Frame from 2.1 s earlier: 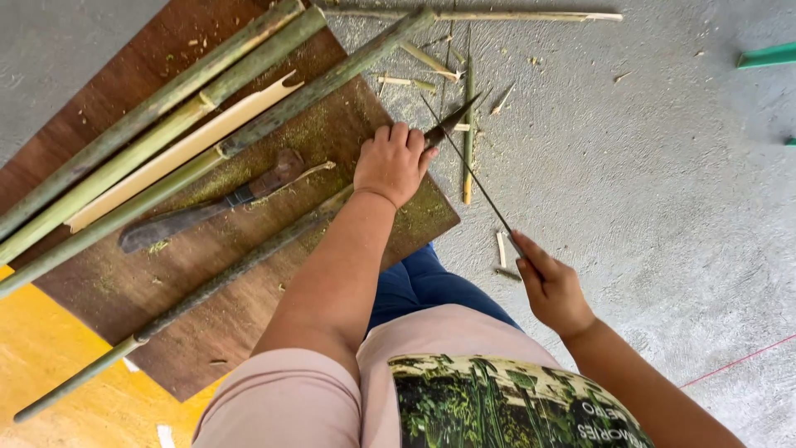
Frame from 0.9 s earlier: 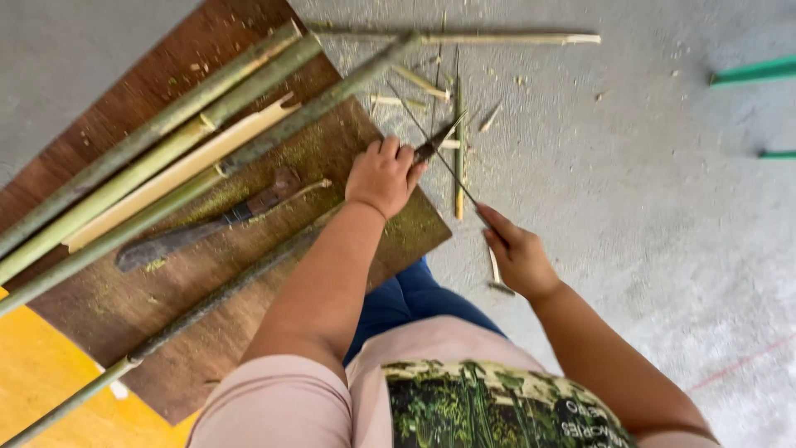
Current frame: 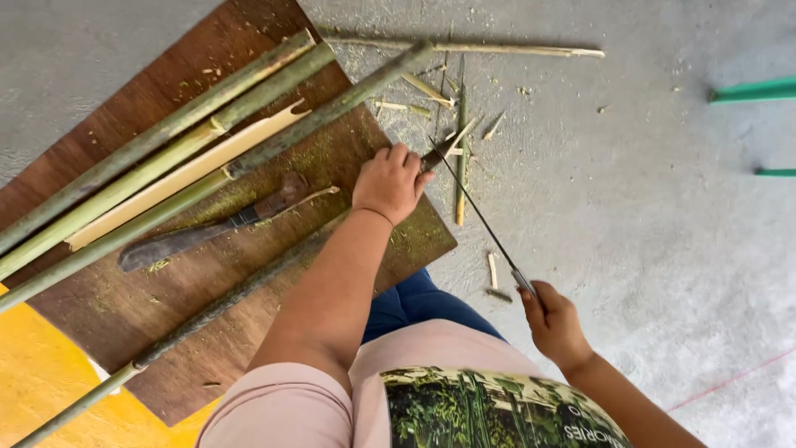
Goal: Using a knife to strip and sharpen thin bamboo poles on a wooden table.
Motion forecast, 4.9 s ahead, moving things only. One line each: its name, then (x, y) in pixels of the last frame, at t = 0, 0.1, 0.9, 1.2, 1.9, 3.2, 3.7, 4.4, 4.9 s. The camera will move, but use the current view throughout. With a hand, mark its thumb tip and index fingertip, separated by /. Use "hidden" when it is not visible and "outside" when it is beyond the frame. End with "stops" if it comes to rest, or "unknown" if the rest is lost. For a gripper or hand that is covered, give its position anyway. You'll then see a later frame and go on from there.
thin-bladed hand saw with grey handle: (488, 228) (479, 216) (441, 154) (442, 159) (440, 158) (511, 200) (480, 212) (488, 221) (462, 187)
left hand: (432, 176)/(410, 163) (428, 171)/(409, 159) (426, 168)/(408, 157) (426, 173)/(408, 165) (427, 172)/(408, 165) (427, 167)/(405, 154) (400, 184)/(383, 173) (427, 178)/(409, 162) (424, 178)/(408, 162)
right hand: (523, 283)/(520, 270) (519, 284)/(519, 287) (467, 199)/(474, 206) (467, 211)/(471, 222) (467, 209)/(476, 221) (544, 251)/(542, 257) (515, 270)/(521, 268) (526, 282)/(526, 276) (483, 227)/(490, 238)

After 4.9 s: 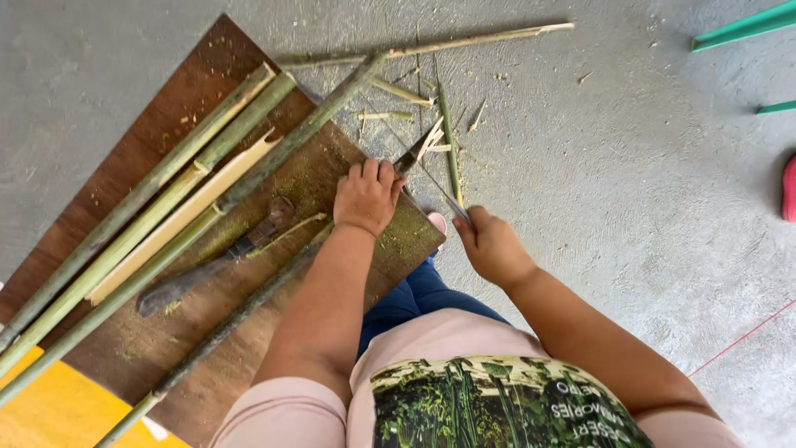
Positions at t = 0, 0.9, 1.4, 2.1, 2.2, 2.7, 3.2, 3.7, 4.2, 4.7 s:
thin-bladed hand saw with grey handle: (435, 184) (459, 212) (437, 191) (450, 205) (450, 206) (446, 200) (426, 177) (419, 171) (435, 187) (422, 185)
dark green bamboo pole with pointed tip: (254, 302) (270, 298) (253, 308) (245, 309) (244, 307) (251, 314) (250, 317) (250, 312) (254, 316) (242, 305)
right hand: (461, 220)/(470, 228) (499, 264)/(509, 279) (471, 240)/(482, 251) (490, 258)/(497, 266) (490, 259)/(497, 269) (485, 247)/(495, 260) (468, 227)/(481, 237) (455, 212)/(467, 220) (477, 232)/(486, 241) (455, 225)/(466, 229)

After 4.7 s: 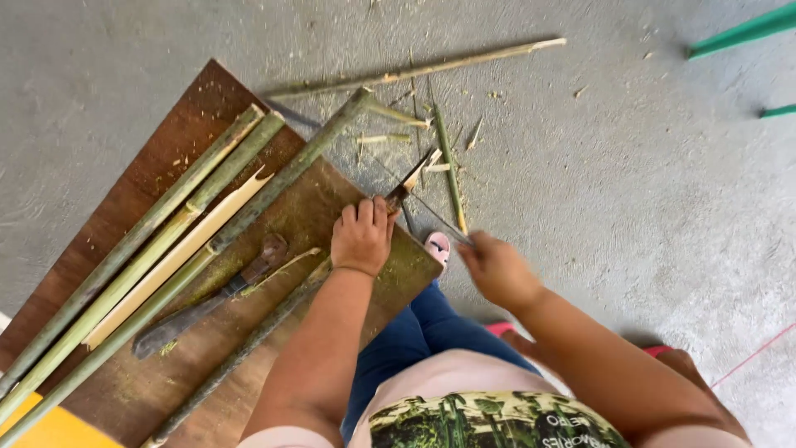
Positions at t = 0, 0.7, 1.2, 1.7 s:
thin-bladed hand saw with grey handle: (425, 208) (445, 223) (431, 212) (409, 192)
right hand: (461, 248)/(474, 251) (479, 266)/(492, 273) (468, 258)/(479, 262) (434, 226)/(446, 234)

